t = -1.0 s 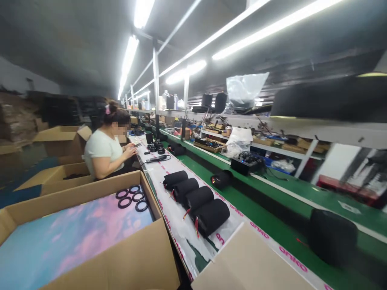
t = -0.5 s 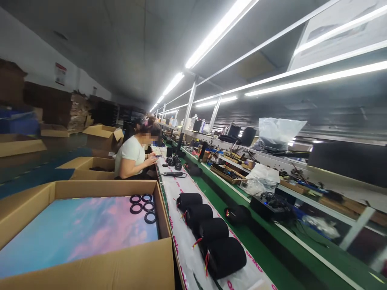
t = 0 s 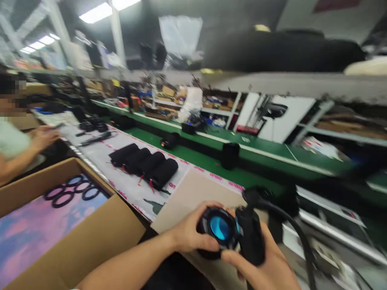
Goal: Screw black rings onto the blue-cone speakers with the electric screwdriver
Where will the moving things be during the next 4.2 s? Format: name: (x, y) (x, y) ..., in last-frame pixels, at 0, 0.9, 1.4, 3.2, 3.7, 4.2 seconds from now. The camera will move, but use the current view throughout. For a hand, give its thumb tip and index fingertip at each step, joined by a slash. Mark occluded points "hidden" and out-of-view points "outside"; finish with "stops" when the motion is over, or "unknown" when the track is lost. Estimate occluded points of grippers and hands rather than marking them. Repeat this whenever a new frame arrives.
black electric screwdriver: (250, 235) (245, 237) (240, 226) outside outside outside
black speaker with blue cone: (216, 232) (217, 232) (217, 233) (277, 252) stops
black plastic ring: (218, 228) (218, 229) (219, 231) (278, 249) stops
left hand: (216, 252)/(220, 205) (220, 284)/(218, 206) (219, 260)/(215, 210) (289, 278)/(276, 227) (294, 283)/(278, 228) (289, 278)/(277, 227)
right hand: (227, 244)/(237, 215) (221, 256)/(228, 217) (230, 257)/(226, 210) outside unknown

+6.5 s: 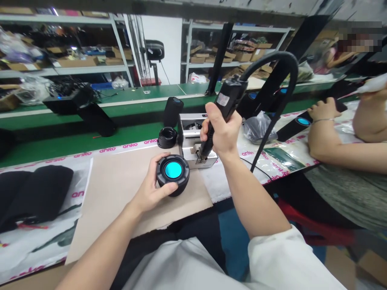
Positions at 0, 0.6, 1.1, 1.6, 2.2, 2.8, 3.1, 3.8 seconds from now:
black electric screwdriver: (222, 111) (171, 76) (171, 79) (172, 67) hidden hidden hidden hidden
black speaker with blue cone: (173, 175) (179, 174) (181, 174) (182, 173) (184, 173) (185, 173) stops
left hand: (177, 184)/(168, 155) (178, 185)/(169, 157) (178, 186)/(164, 151) (178, 185)/(165, 157) (178, 185)/(164, 154) (179, 186)/(168, 157) (160, 164)/(165, 149) (178, 178)/(168, 148)

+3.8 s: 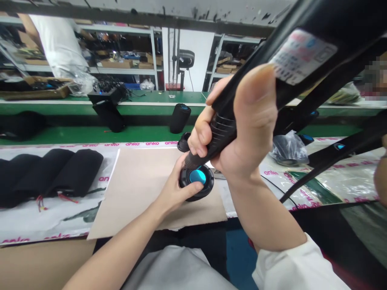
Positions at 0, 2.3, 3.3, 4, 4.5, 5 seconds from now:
black electric screwdriver: (245, 97) (222, 189) (191, 149) (189, 155) (194, 172) (199, 173)
black speaker with blue cone: (197, 182) (118, 124) stops
black speaker with blue cone: (110, 115) (105, 117) (125, 195) outside (27, 218) (103, 199)
left hand: (203, 184)/(193, 152) (120, 123)/(100, 105) (162, 204)/(148, 168) (150, 206)/(132, 171) (153, 205)/(138, 171) (152, 202)/(137, 171)

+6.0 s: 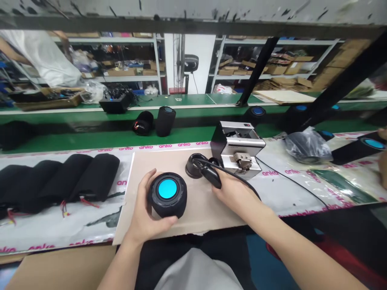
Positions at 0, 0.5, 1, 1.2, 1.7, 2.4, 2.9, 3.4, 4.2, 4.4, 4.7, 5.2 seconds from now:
black electric screwdriver: (212, 176) (206, 207) (249, 197) (235, 198) (193, 196) (212, 201) (213, 199) (209, 196) (187, 187) (195, 185) stops
black speaker with blue cone: (167, 196) (158, 196) (153, 200) (152, 201) (152, 200) (150, 201) (150, 201) (171, 201) stops
black plastic ring: hidden (215, 184) (200, 197) (200, 197) (200, 197) (200, 197) (200, 197) (200, 200) (158, 205) stops
left hand: (177, 213)/(153, 171) (171, 207)/(146, 169) unknown
right hand: (218, 182)/(211, 166) (216, 215)/(205, 198) (235, 202)/(237, 191) (218, 208)/(223, 187) (200, 206)/(191, 188) (213, 212)/(208, 186) (209, 212)/(211, 186) (202, 209)/(208, 188) (179, 222)/(167, 179) (180, 216)/(177, 178) (178, 217)/(178, 177) (176, 218)/(178, 181)

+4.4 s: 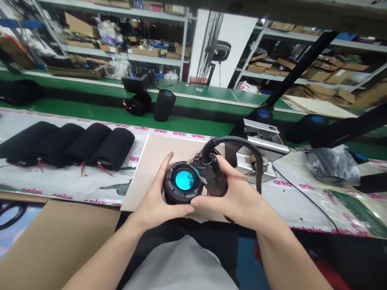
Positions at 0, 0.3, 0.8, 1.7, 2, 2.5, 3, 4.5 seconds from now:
black electric screwdriver: (212, 175) (209, 177) (210, 177) (207, 178) (205, 173) (204, 193) (212, 183) outside
black speaker with blue cone: (183, 184) (182, 185) (183, 185) (182, 186) (183, 185) (182, 189) (183, 189) (227, 187)
black plastic ring: (184, 180) (182, 182) (183, 182) (186, 185) (191, 184) (189, 187) (189, 187) (260, 187)
left hand: (195, 207)/(171, 152) (194, 208)/(172, 153) (194, 210)/(173, 154) (194, 206)/(182, 165) (194, 209)/(180, 161) (193, 215)/(183, 164) (194, 210)/(185, 166) (238, 198)/(225, 163)
right hand: (191, 199)/(194, 164) (190, 199)/(195, 163) (188, 200)/(194, 167) (193, 202)/(193, 167) (194, 201)/(190, 170) (192, 200)/(190, 175) (189, 211)/(194, 170) outside/(350, 133)

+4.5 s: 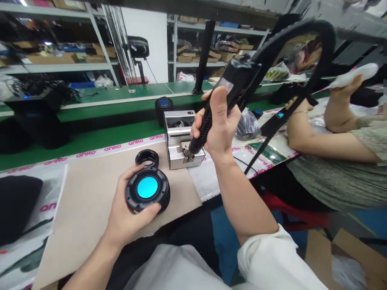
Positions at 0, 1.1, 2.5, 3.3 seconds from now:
black electric screwdriver: (221, 101) (147, 68) (195, 67) (212, 102)

